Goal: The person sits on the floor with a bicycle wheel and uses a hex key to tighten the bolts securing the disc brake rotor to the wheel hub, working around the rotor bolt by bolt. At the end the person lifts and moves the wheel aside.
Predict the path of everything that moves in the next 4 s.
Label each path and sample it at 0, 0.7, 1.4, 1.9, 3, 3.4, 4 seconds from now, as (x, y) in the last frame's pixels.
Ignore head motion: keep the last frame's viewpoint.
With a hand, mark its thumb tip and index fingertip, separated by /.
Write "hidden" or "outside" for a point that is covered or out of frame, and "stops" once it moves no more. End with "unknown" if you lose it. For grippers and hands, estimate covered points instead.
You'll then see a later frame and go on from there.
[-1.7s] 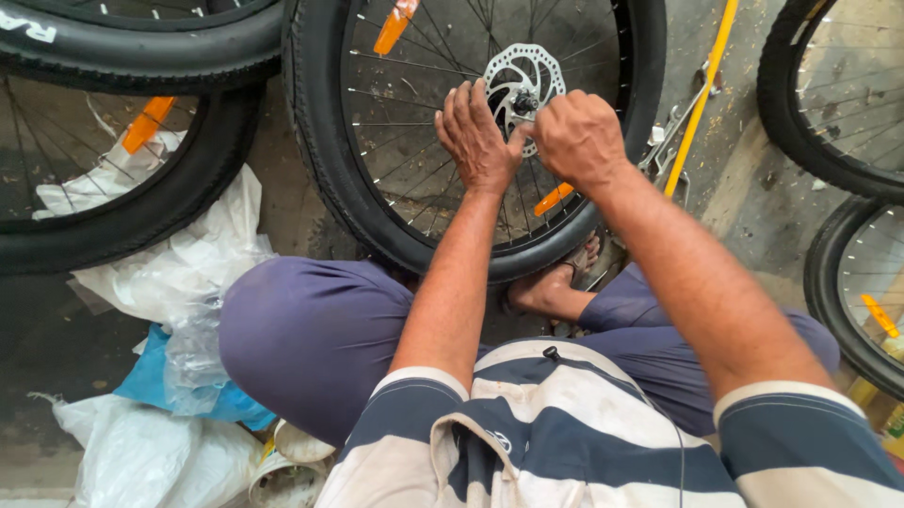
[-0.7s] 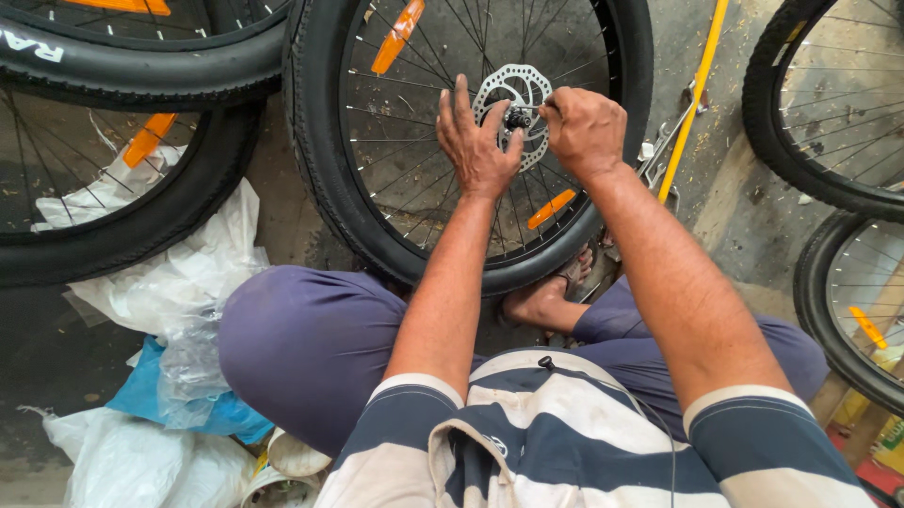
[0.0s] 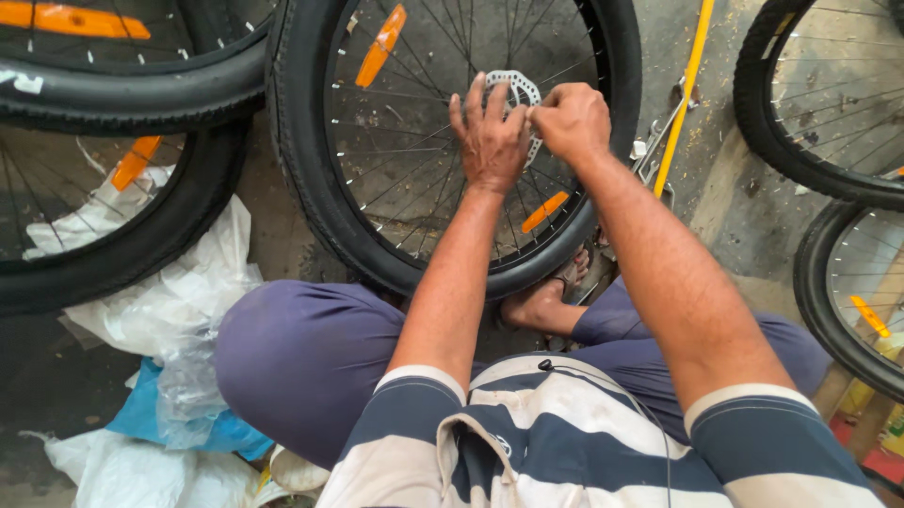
small metal hex key: (535, 109) (536, 118) (538, 122) (531, 117) (537, 111) (523, 141) (535, 125)
left hand: (534, 109)/(525, 108) (528, 120)/(524, 105) (531, 123)/(530, 106) stops
right hand: (529, 108)/(542, 111) (529, 120)/(548, 120) (544, 126)/(563, 128) (531, 113)/(544, 119) (540, 105)/(551, 118) (522, 125)/(541, 134) (533, 117)/(558, 112)

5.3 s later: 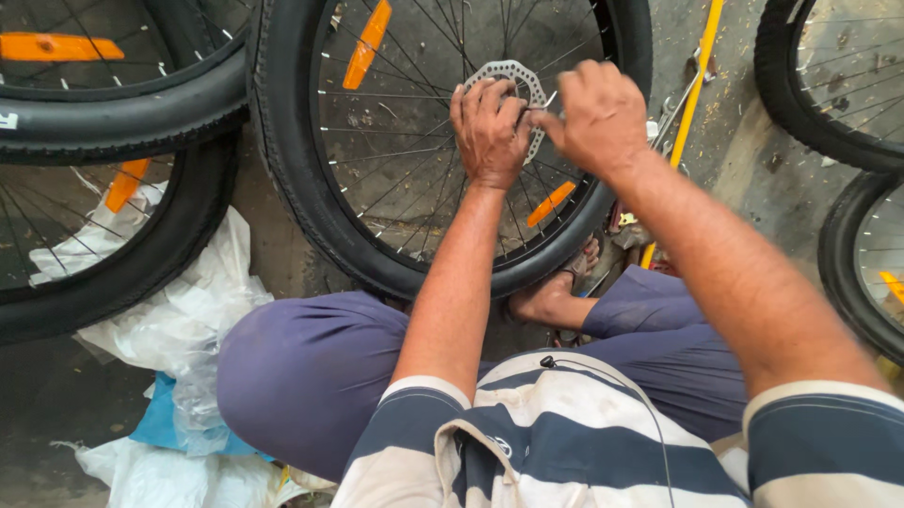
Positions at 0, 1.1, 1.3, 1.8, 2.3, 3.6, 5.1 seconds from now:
black bicycle wheel with silver disc rotor: (459, 99) (459, 99) (459, 99) (474, 103) (475, 106) (480, 111) (486, 133)
small metal hex key: (545, 103) (544, 103) (549, 110) (547, 117) (541, 120) (544, 123) hidden
left hand: (536, 107)/(524, 103) (318, 91)/(275, 70) (316, 187)/(256, 150) (352, 206)/(311, 175) (358, 207)/(312, 176) (364, 212)/(322, 183) (360, 222)/(327, 195)
right hand: (542, 107)/(576, 104) (562, 99)/(567, 95) (565, 112)/(567, 104) (568, 117)/(564, 112) (552, 119)/(558, 108) (550, 123)/(570, 125) (533, 237)/(526, 223)

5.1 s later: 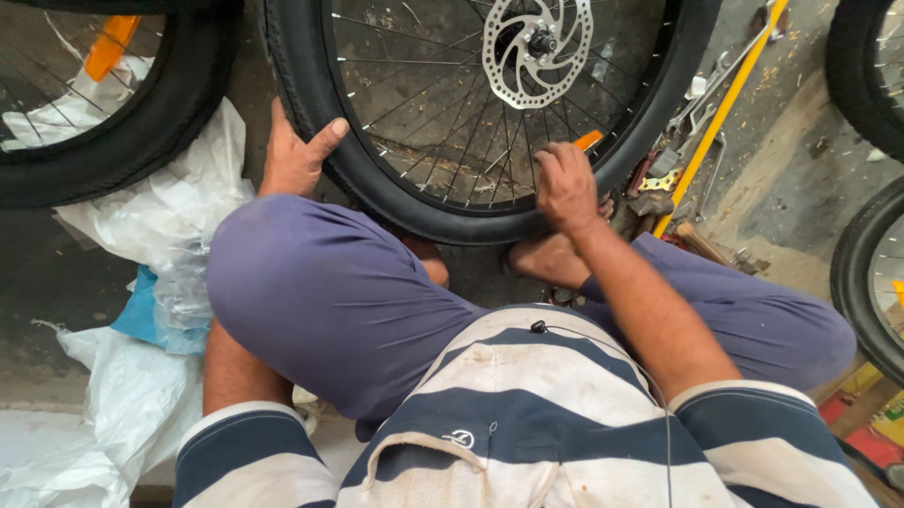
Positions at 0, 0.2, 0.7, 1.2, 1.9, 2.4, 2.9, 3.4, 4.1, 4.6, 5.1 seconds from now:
black bicycle wheel with silver disc rotor: (500, 37) (501, 34) (504, 10) (506, 5) (505, 35) stops
small metal hex key: hidden hidden hidden hidden (530, 190) (528, 217) (558, 133) (581, 55) stops
left hand: (342, 124)/(310, 88) (342, 125)/(307, 93) (340, 126)/(304, 91) (334, 123)/(302, 88) (339, 194)/(354, 149) (531, 167)/(527, 167) (522, 108)/(504, 105) (458, 158)/(447, 147) (466, 174)/(450, 154) (479, 179)/(466, 140) (479, 157)/(470, 135)
right hand: (534, 177)/(530, 160) (543, 165)/(536, 149) (520, 156)/(509, 147) (527, 145)/(524, 126) (562, 206)/(570, 192) (543, 245)/(561, 229) (597, 145)/(602, 135) (611, 54)/(608, 46) (596, 43)/(603, 40) (583, 69)/(599, 56) (584, 55)/(605, 45)

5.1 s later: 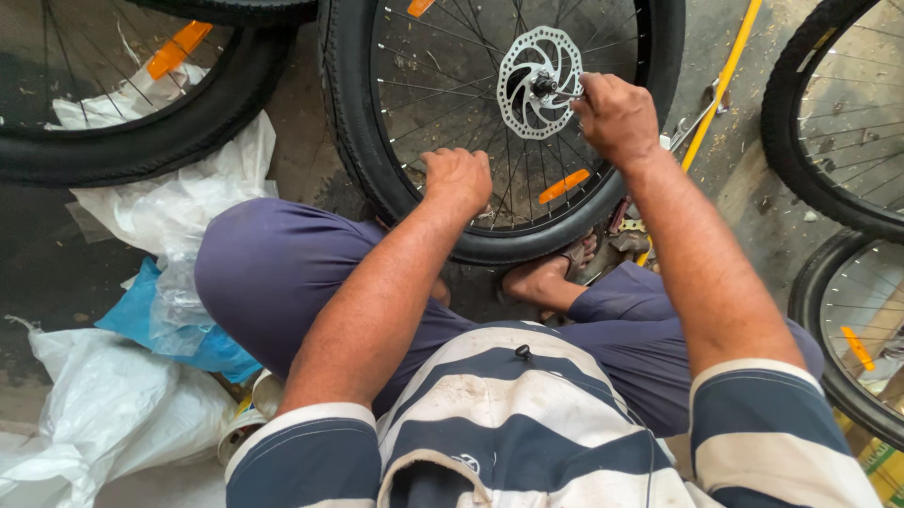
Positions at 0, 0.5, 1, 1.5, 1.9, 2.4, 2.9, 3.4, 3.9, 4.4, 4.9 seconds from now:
right hand: (571, 96)/(588, 89) (577, 80)/(579, 76) (576, 78)/(582, 75) (578, 98)/(592, 98) (573, 74)/(583, 74) (585, 69)/(593, 57) (575, 91)/(585, 92) (565, 92)/(582, 87) (567, 84)/(585, 95) (572, 103)/(573, 106) (549, 122)/(561, 86)

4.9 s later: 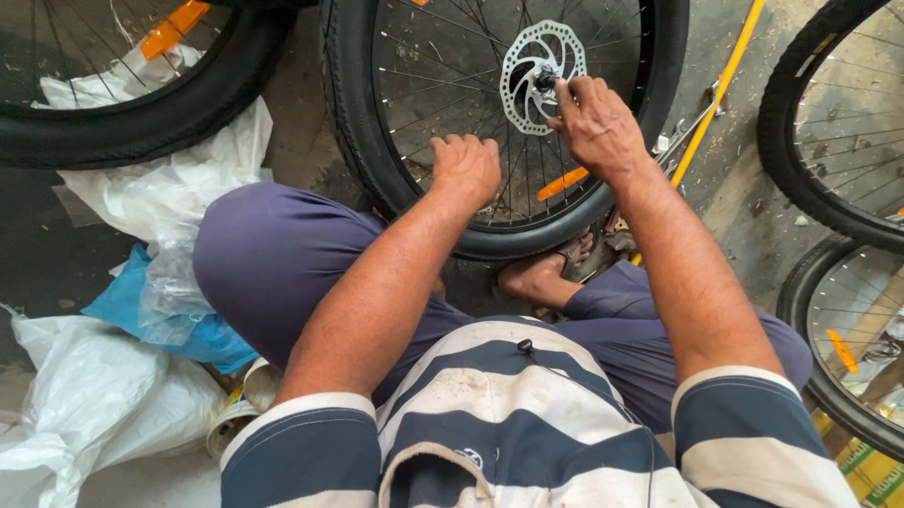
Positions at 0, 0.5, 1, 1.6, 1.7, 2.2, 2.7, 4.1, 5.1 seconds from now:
small metal hex key: (558, 102) (561, 97) (553, 100) (560, 96) (559, 98) (558, 99) (552, 102) (546, 110) (540, 127)
left hand: (483, 165)/(480, 153) (486, 162)/(482, 152) (486, 164)/(482, 151) (488, 163)/(485, 149) (489, 163)/(485, 148) (490, 171)/(486, 148) (491, 177)/(485, 151) (489, 200)/(476, 161) (490, 214)/(481, 166)
right hand: (549, 118)/(562, 83) (564, 86)/(580, 87) (564, 97)/(576, 97) (567, 75)/(578, 93) (570, 72)/(580, 78) (571, 93)/(581, 90) (553, 109)/(567, 106) (552, 128)/(555, 120) (551, 124)/(554, 130)

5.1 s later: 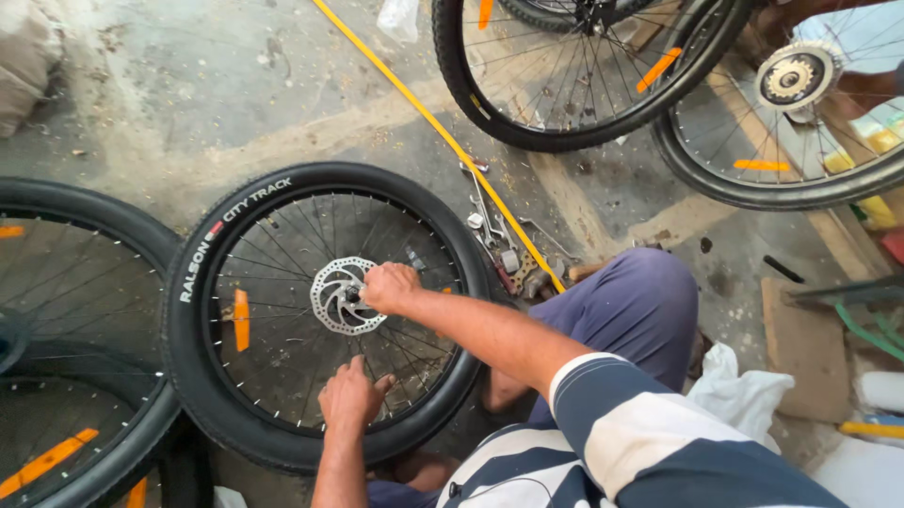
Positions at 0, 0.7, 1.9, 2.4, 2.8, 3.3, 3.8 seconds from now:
small metal hex key: (359, 301) (380, 292) (379, 274) (366, 281) (363, 285) (364, 277) (371, 275)
left hand: (393, 379)/(358, 358) (415, 369)/(385, 357) (423, 354)/(393, 347) stops
right hand: (361, 293)/(371, 291) (381, 300)/(383, 286) (381, 266)/(384, 263) (368, 278)/(369, 277) (372, 293)/(366, 285) (366, 279)/(362, 270) (366, 285)/(368, 275)

